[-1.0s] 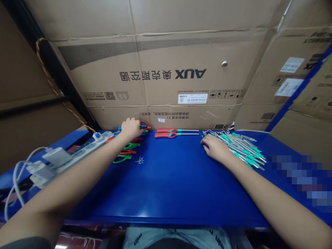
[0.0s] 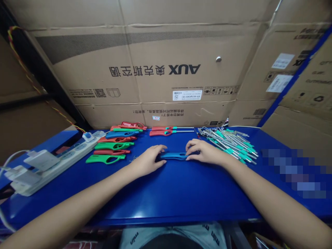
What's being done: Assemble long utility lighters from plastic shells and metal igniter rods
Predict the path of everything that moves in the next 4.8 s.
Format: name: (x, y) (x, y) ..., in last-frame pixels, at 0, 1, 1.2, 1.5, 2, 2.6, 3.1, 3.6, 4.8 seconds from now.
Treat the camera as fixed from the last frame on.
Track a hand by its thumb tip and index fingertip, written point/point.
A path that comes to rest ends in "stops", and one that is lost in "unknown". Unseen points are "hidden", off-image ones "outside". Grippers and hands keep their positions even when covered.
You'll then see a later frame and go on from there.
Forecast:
blue plastic shell base half: (173, 158) (181, 164) (180, 163) (176, 160) (167, 159) (170, 159) stops
metal igniter rod with green collar: hidden hidden hidden (219, 130) (196, 144) (191, 155) (190, 158) stops
left hand: (167, 162)/(169, 150) (175, 172)/(173, 163) (171, 169)/(171, 163) (167, 165)/(167, 160) (158, 165)/(159, 157) (167, 152)/(167, 150) (165, 156)/(167, 156) (165, 161)/(166, 157) (166, 164)/(168, 160)
right hand: (187, 159)/(186, 158) (218, 138)/(220, 135) (220, 140)/(220, 139) (217, 132)/(218, 132) (192, 145)/(190, 145) (184, 158)/(180, 158) (185, 160)/(186, 159) (186, 160)/(185, 161) (186, 165)/(186, 162)

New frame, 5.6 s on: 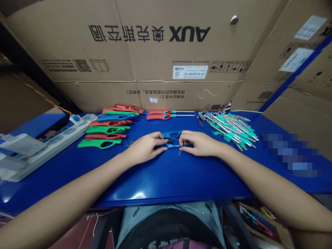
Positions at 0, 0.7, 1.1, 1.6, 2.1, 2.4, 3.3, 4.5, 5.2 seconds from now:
blue plastic shell base half: (169, 145) (167, 147) (167, 151) (167, 151) (169, 151) (169, 150) stops
left hand: (166, 148)/(170, 143) (169, 152)/(172, 144) (172, 156)/(176, 145) (172, 157)/(172, 149) (172, 156)/(175, 151) (172, 157)/(175, 152) (169, 154)/(174, 152) stops
right hand: (183, 149)/(182, 147) (178, 147)/(184, 148) (176, 151)/(177, 150) (178, 148)/(178, 148) (178, 150)/(177, 152) (178, 148)/(178, 150) (179, 151)/(180, 152) (184, 152)/(181, 153) (185, 151)/(182, 153)

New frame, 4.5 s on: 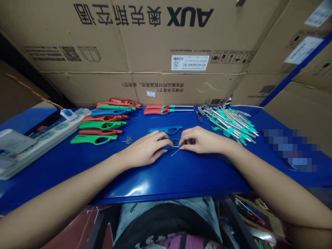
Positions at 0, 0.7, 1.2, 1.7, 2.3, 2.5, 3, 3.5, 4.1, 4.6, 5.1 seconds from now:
left hand: (166, 150)/(174, 148) (166, 151)/(174, 148) (166, 151)/(173, 148) (166, 150)/(172, 148) (167, 151)/(172, 149) (163, 152)/(172, 148) (161, 156)/(171, 149) (162, 157)/(171, 149) (165, 154)/(171, 150) (162, 154)/(171, 149) (161, 153)/(172, 149)

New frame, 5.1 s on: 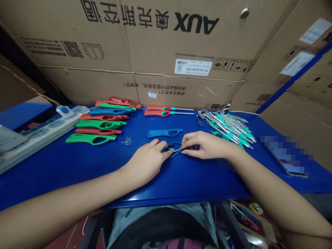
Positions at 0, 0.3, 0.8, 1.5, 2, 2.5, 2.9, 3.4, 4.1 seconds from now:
small green plastic trigger: hidden (211, 123) (201, 127) (186, 134) (178, 146) (174, 147) stops
left hand: (162, 156)/(172, 152) (161, 152)/(171, 149) (167, 149)/(172, 143) (171, 153)/(173, 144) (171, 154)/(171, 146) (172, 154)/(171, 147) (171, 155)/(170, 147) (171, 155)/(176, 143) (170, 153)/(174, 152)
right hand: (185, 153)/(180, 154) (213, 126)/(207, 124) (203, 130)/(201, 128) (188, 134)/(191, 139) (183, 147)/(182, 148) (179, 148)/(179, 150) (179, 149)/(180, 151) (181, 149)/(179, 151) (190, 152)/(184, 152)

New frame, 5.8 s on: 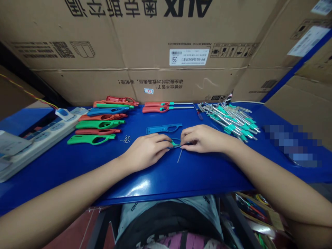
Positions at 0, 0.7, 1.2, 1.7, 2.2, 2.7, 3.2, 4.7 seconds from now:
left hand: (168, 149)/(173, 149) (168, 149)/(173, 148) (170, 148)/(173, 147) (172, 148)/(173, 149) (174, 148)/(174, 144) (174, 147)/(175, 144) (174, 147)/(175, 143) (165, 146)/(167, 143)
right hand: (183, 147)/(182, 149) (183, 150)/(179, 150) (181, 146)/(179, 149) (179, 146)/(178, 146) (178, 146)/(177, 146) (178, 146)/(178, 147) (183, 147)/(178, 149) (227, 111)/(223, 110)

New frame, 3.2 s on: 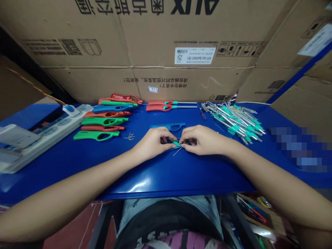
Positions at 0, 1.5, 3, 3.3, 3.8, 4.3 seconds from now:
metal igniter rod with green collar: (191, 141) (200, 138) stops
left hand: (177, 146)/(178, 141) (168, 144)/(170, 141) (168, 144)/(174, 138) (168, 144)/(175, 139) (168, 144)/(175, 139) (172, 145)/(175, 137)
right hand: (186, 146)/(181, 148) (231, 111)/(227, 110) (210, 115)/(210, 113) (208, 115)/(209, 113) (208, 116)/(208, 116) (206, 115)/(205, 112)

